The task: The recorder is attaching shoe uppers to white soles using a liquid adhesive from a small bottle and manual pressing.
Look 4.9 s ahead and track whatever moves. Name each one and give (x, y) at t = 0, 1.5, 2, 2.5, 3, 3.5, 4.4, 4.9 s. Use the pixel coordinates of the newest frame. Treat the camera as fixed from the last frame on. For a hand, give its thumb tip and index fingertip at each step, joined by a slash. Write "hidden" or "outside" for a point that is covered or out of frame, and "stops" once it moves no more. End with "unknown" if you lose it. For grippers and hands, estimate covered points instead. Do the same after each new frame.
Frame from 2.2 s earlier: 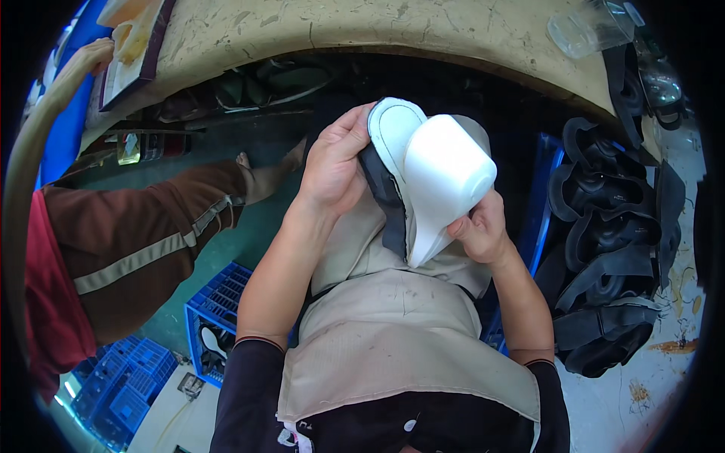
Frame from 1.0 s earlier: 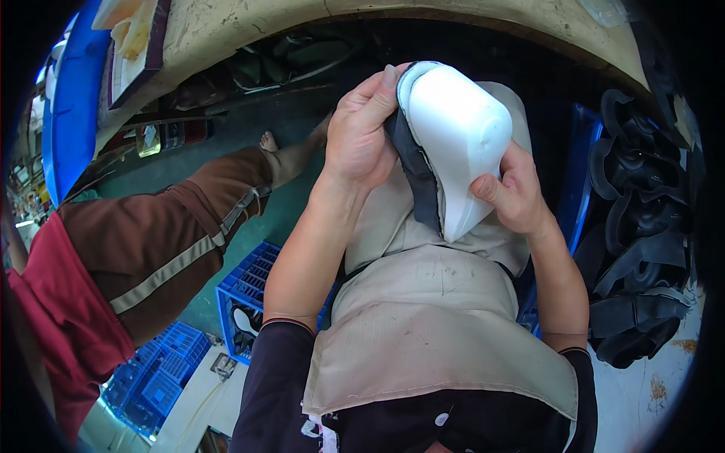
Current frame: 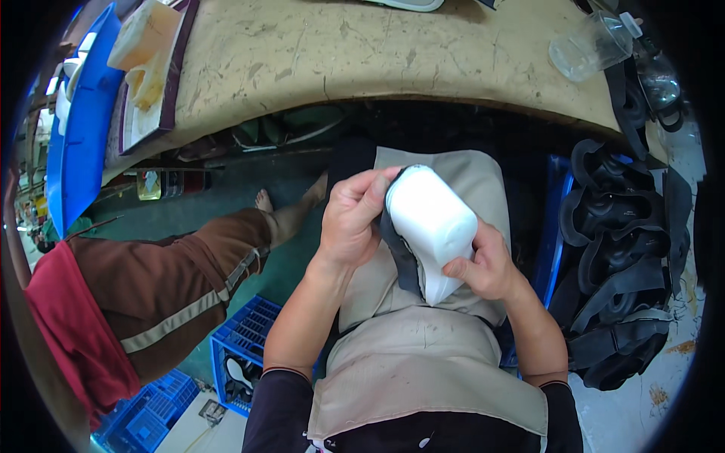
white wedge sole: (434, 226) (439, 227) (419, 240) (401, 243) (364, 166) (357, 220) (321, 230) (302, 231)
black shoe upper: (399, 247) (407, 246) (383, 249) (369, 255) (380, 247) (395, 238) (359, 253) (342, 247)
left hand: (381, 181)/(403, 169) (416, 243)/(419, 235) (396, 269)/(402, 245) (379, 286)/(380, 248) (399, 242)/(361, 181) (357, 245)/(361, 220) (329, 248)/(332, 233) (307, 246)/(318, 234)
right hand: (438, 273)/(440, 198) (441, 271)/(428, 222) (411, 284)/(407, 232) (393, 294)/(397, 231) (392, 303)/(405, 166) (395, 249)/(391, 222) (364, 277)/(362, 248) (336, 299)/(345, 255)

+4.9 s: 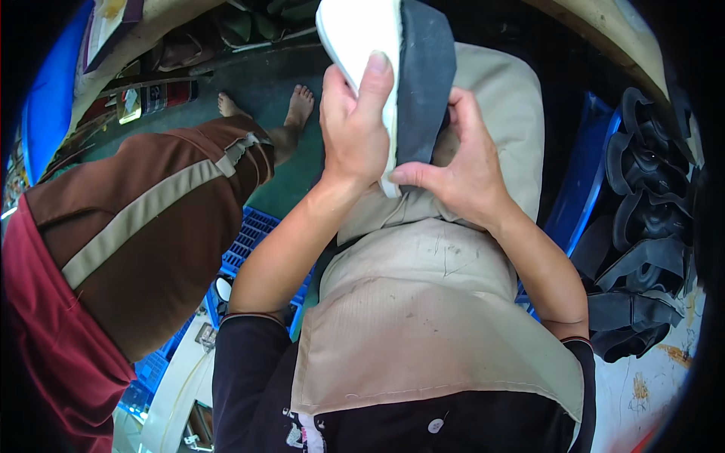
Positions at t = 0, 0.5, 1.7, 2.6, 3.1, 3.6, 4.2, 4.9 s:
white wedge sole: (362, 51) outside hidden outside outside (502, 32) (516, 46) outside
black shoe upper: (425, 85) (487, 11) (556, 30) (455, 29) (448, 34) (492, 88) (499, 94) (489, 35)
clear glue bottle with needle tip: hidden hidden hidden (567, 95) (576, 91) (571, 100) (585, 91) (599, 64)
left hand: (376, 63)/(380, 67) outside (550, 38)/outside (440, 35)/outside (415, 40)/outside (463, 81)/(475, 22) (489, 91)/(491, 42) (478, 35)/outside
right hand: (397, 171)/(423, 101) (575, 98)/(577, 12) unknown

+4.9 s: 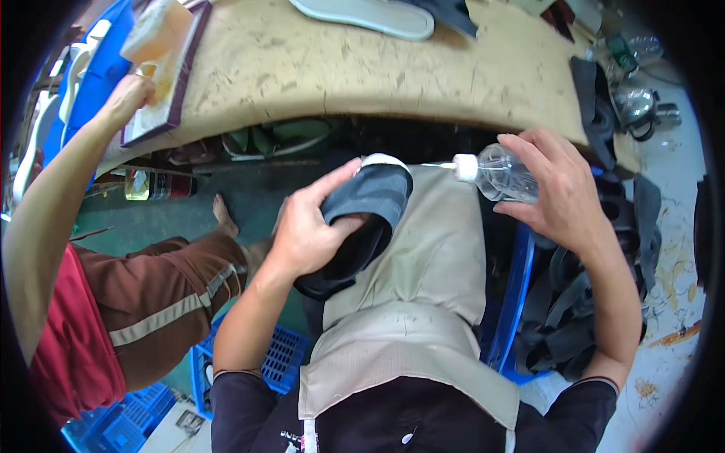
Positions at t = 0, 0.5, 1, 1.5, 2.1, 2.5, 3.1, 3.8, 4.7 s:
white wedge sole: (383, 161) (397, 98) (308, 182) (285, 213) (319, 260) (349, 298) (360, 271) hidden hidden
black shoe upper: (362, 217) (399, 194) (321, 247) (298, 274) (333, 274) (345, 340) (350, 312) (355, 294) (367, 315)
clear glue bottle with needle tip: (506, 173) (580, 70) stops
left hand: (353, 221)/(356, 171) (392, 200)/(372, 131) (310, 248)/(282, 193) (282, 260)/(262, 215) (323, 244)/(305, 211) (315, 329)/(326, 322) (314, 295)/(337, 292) (314, 229)/(343, 244) (339, 331)/(333, 268)
right hand: (518, 193)/(508, 144) (597, 68)/(609, 59) (351, 242)/(325, 177) (338, 251)/(292, 214) (348, 229)/(348, 216) (370, 340)/(378, 319) (371, 325)/(374, 310) (379, 240)/(375, 252) (344, 232)/(347, 232)

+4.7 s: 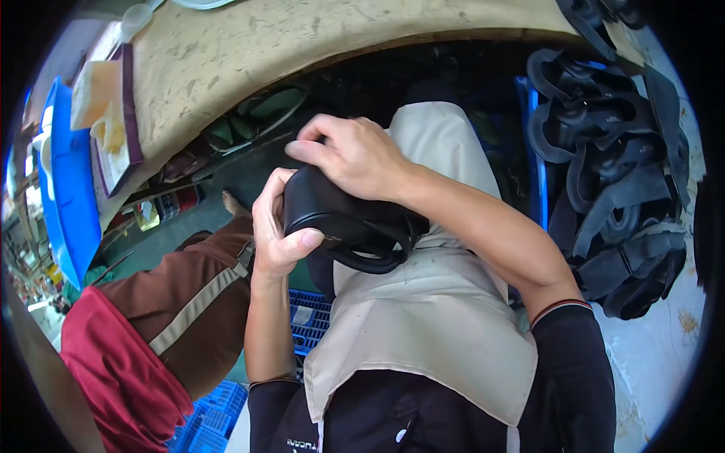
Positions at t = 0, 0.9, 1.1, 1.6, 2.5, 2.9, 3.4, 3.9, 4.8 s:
white wedge sole: hidden hidden hidden hidden (253, 160) (240, 177) hidden hidden hidden
black shoe upper: (346, 217) (292, 229) (297, 245) (289, 235) (279, 230) (276, 234) (291, 266) (284, 251) (308, 250)
left hand: (315, 233)/(306, 186) (234, 175)/(257, 211) (257, 190)/(270, 220) (306, 275)/(269, 197) (258, 196)/(236, 158) (237, 192)/(222, 184) (235, 248)/(244, 229) (216, 211)/(235, 208) (232, 230)/(270, 209)
right hand: (302, 150)/(309, 152) (311, 269)/(277, 188) (310, 278)/(274, 214) (305, 271)/(269, 161) (277, 205)/(250, 160) (251, 174)/(249, 164) (276, 235)/(273, 241) (251, 189)/(274, 190) (279, 192)/(299, 206)

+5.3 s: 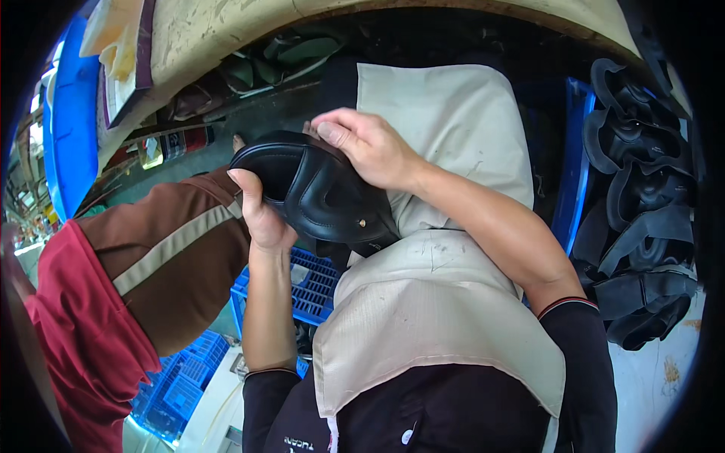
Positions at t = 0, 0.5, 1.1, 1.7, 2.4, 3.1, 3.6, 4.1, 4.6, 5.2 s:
black shoe upper: (317, 193) (295, 196) (286, 213) (277, 214) (284, 201) (279, 212) (459, 146) (387, 138) (369, 152) (380, 164)
left hand: (223, 177)/(274, 149) (225, 158)/(275, 143) (221, 198)/(253, 175) (210, 211)/(243, 188) (219, 222)/(308, 161) (223, 215)/(278, 159) (383, 105)/(419, 103) (328, 104)/(344, 84) (323, 97)/(341, 99) (364, 79)/(377, 111)
right hand: (320, 134)/(313, 139) (344, 224)/(353, 218) (333, 222)/(343, 204) (269, 169)/(304, 189) (257, 153)/(262, 153) (265, 237)/(247, 184) (421, 68)/(446, 61) (370, 76)/(385, 80) (369, 106)/(377, 105) (366, 122)/(365, 125)

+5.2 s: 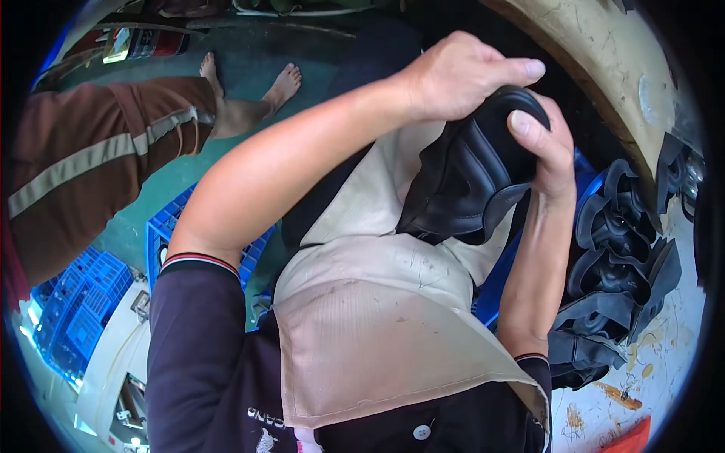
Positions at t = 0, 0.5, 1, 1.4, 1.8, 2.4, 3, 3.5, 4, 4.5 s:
white wedge sole: hidden hidden hidden hidden hidden hidden hidden hidden (446, 98) (437, 162)
black shoe upper: (476, 170) (486, 166) (496, 175) (490, 173) (505, 191) (517, 181) (583, 145) (564, 121) (456, 96) (464, 196)
left hand: (525, 70)/(493, 106) (503, 85)/(491, 118) (494, 103)/(491, 122) (457, 119)/(451, 124) (478, 152)/(466, 161) (515, 110)/(509, 128) (598, 65)/(593, 82) (542, 20)/(532, 35) outside/(447, 36) (414, 54)/(437, 87)
right hand: (511, 118)/(487, 115) (528, 122)/(499, 110) (546, 135)/(517, 115) (560, 137)/(523, 112) (577, 172)/(537, 147) (564, 155)/(531, 128) (595, 117)/(583, 116) (586, 77)/(567, 80) (460, 124)/(441, 102) (525, 103)/(461, 82)

